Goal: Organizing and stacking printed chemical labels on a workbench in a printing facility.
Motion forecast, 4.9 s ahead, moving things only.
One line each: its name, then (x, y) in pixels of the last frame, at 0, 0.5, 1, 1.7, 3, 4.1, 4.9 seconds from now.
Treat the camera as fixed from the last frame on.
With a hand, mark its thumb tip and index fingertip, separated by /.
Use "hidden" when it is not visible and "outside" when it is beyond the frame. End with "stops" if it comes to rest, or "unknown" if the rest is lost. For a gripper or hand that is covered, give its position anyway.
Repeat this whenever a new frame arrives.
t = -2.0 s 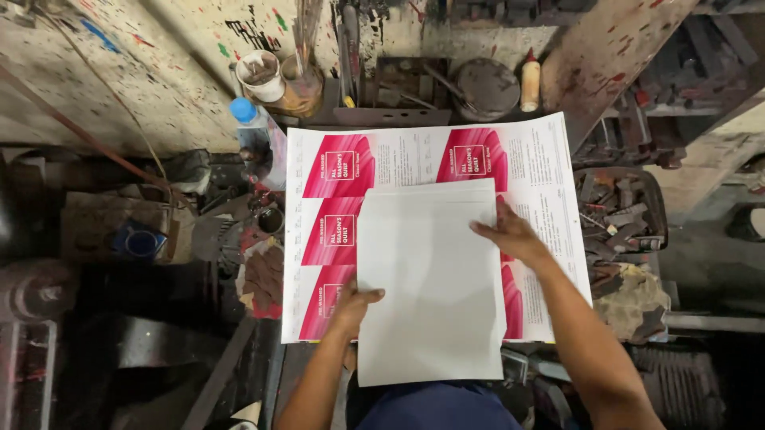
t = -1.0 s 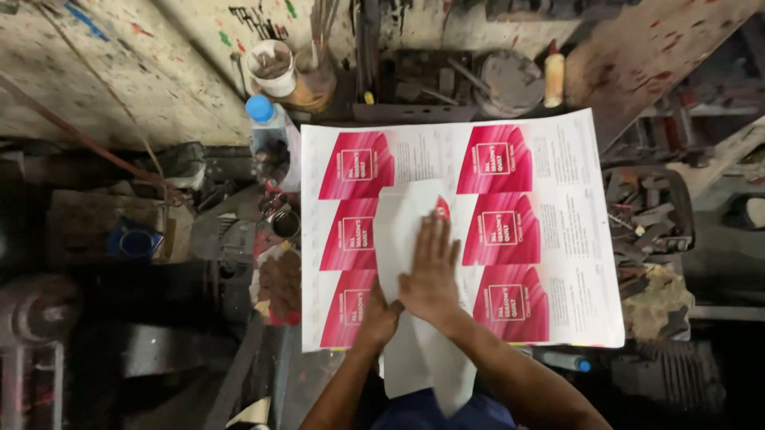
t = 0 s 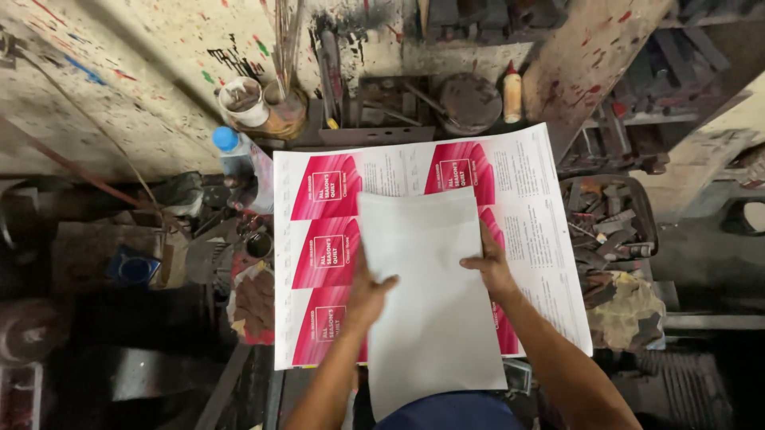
stack of white paper sheets: (430, 299) (424, 294) (425, 272) (427, 271) (403, 286) (428, 270) (430, 272)
left hand: (396, 274)/(363, 238) (373, 268)/(360, 239) (367, 276)/(356, 249) (362, 283)/(355, 260) (350, 299)/(301, 265) (360, 293)/(352, 274) (368, 319)/(366, 298)
right hand: (466, 265)/(469, 216) (463, 254)/(478, 216) (489, 253)/(491, 242) (480, 278)/(485, 262) (430, 303)/(438, 273) (484, 285)/(491, 265) (478, 243)/(477, 221)

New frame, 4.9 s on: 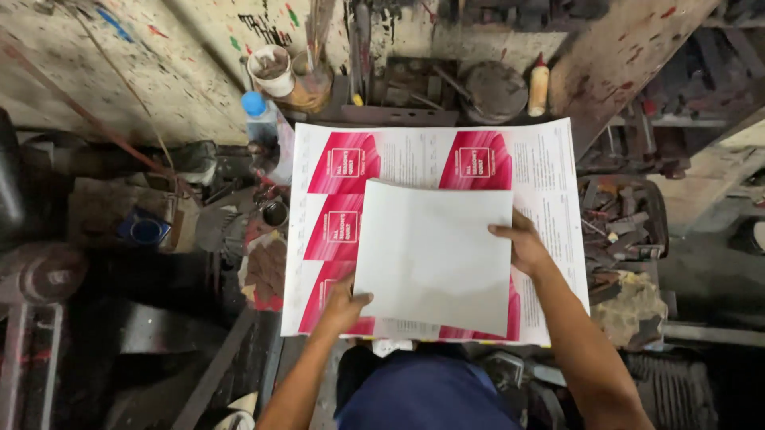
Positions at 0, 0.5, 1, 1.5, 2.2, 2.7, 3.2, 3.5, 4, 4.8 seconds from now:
stack of white paper sheets: (435, 258) (427, 265) (421, 274) (407, 309) (411, 301) (413, 304) (416, 297) (418, 288) (406, 302) (411, 300)
left hand: (370, 298)/(370, 277) (366, 301)/(366, 285) (362, 311)/(361, 293) (354, 309)/(355, 289) (356, 312)/(359, 287) (356, 310)/(355, 283) stops
right hand: (486, 233)/(487, 212) (483, 247)/(477, 220) (480, 254)/(487, 230) (464, 267)/(477, 230) (419, 239)/(454, 213) (446, 245)/(461, 219) (473, 224)/(488, 208) (464, 233)/(478, 215) (429, 229)/(437, 211) (460, 228)/(462, 221)

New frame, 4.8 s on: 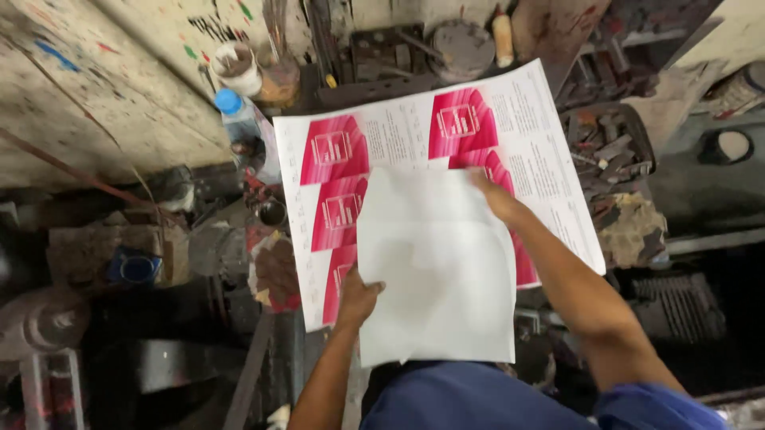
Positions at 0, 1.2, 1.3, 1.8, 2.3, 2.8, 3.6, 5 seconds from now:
stack of white paper sheets: (435, 265) (446, 259) (459, 255) (463, 256) (461, 259) (434, 251) (437, 258) (448, 256)
left hand: (383, 283)/(372, 257) (403, 192)/(386, 173) (446, 213)/(423, 171) (478, 239)/(445, 188) (423, 213)/(391, 182) (362, 196)/(369, 190) (405, 233)/(380, 212) (394, 254)/(388, 246)
right hand: (467, 184)/(465, 179) (482, 208)/(505, 210) (483, 209)/(506, 213) (484, 211)/(507, 210) (482, 213)/(505, 211) (479, 209)/(502, 209) (480, 207)/(501, 205) (492, 227)/(508, 227)

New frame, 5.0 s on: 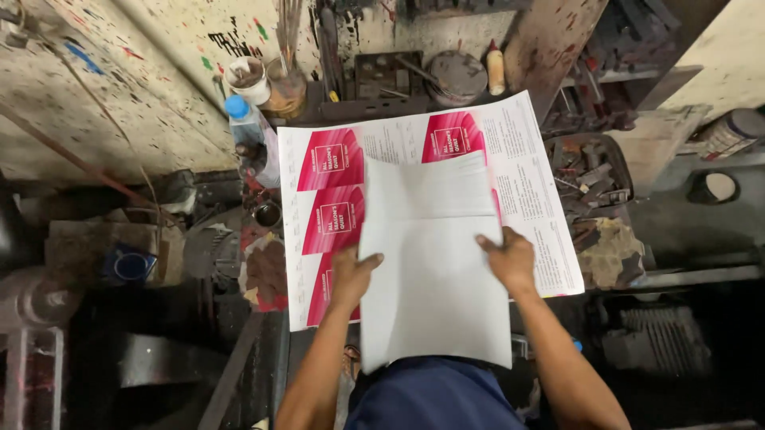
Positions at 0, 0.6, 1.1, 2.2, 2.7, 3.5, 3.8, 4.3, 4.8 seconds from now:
stack of white paper sheets: (433, 260) (438, 209) (436, 244) (441, 254) (419, 247) (440, 247) (421, 268) (414, 267) (423, 263)
left hand: (381, 254)/(376, 247) (362, 270)/(350, 252) (369, 271)/(360, 259) (379, 276)/(364, 255) (356, 265)/(324, 234) (400, 293)/(390, 269) (381, 283)/(381, 269) (374, 277)/(383, 272) (380, 285)/(375, 261)
right hand: (477, 235)/(493, 238) (517, 245)/(522, 231) (494, 252)/(498, 239) (397, 275)/(403, 208) (443, 251)/(443, 217) (476, 210)/(476, 193) (467, 240)/(465, 200) (451, 231)/(436, 195) (479, 232)/(487, 226)

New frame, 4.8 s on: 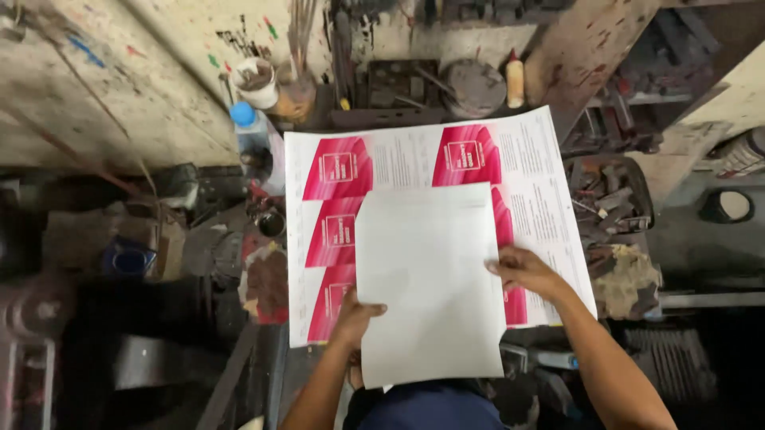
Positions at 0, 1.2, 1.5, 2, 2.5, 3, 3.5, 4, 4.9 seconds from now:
stack of white paper sheets: (428, 284) (425, 288) (426, 282) (426, 288) (439, 230) (445, 244) (449, 271) (455, 278) (442, 254)
left hand: (383, 308)/(379, 281) (368, 275)/(369, 265) (375, 255)/(364, 245) (378, 265)/(373, 255) (382, 264)/(366, 237) (380, 274)/(373, 256) (387, 290)/(376, 268) (390, 296)/(365, 270) (376, 281)/(371, 267)
right hand: (488, 253)/(496, 246) (471, 274)/(473, 233) (470, 278)/(471, 234) (469, 269)/(468, 233) (498, 245)/(509, 218) (487, 265)/(492, 255) (510, 336)/(593, 223) (423, 310)/(432, 285) (498, 268)/(502, 247)

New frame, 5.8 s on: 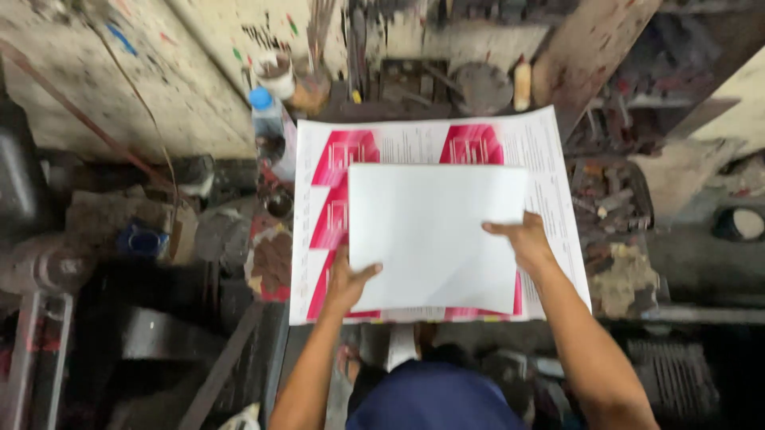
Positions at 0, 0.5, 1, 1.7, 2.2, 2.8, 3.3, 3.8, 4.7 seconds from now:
stack of white paper sheets: (435, 236) (434, 259) (419, 272) (415, 282) (421, 277) (430, 271) (432, 230) (437, 242) (429, 245)
left hand: (380, 266)/(363, 247) (375, 283)/(372, 263) (365, 281)/(365, 269) (362, 280)/(359, 270) (368, 267)/(363, 262) (359, 249)/(361, 241) (367, 246)/(363, 232) (368, 264)/(360, 240) (366, 268)/(352, 236)
right hand: (482, 227)/(490, 216) (471, 227)/(480, 201) (463, 243)/(467, 210) (471, 239)/(482, 229) (474, 258)/(492, 259) (489, 238)/(490, 231) (497, 239)/(498, 230) (493, 253)/(506, 232) (488, 251)/(496, 229)

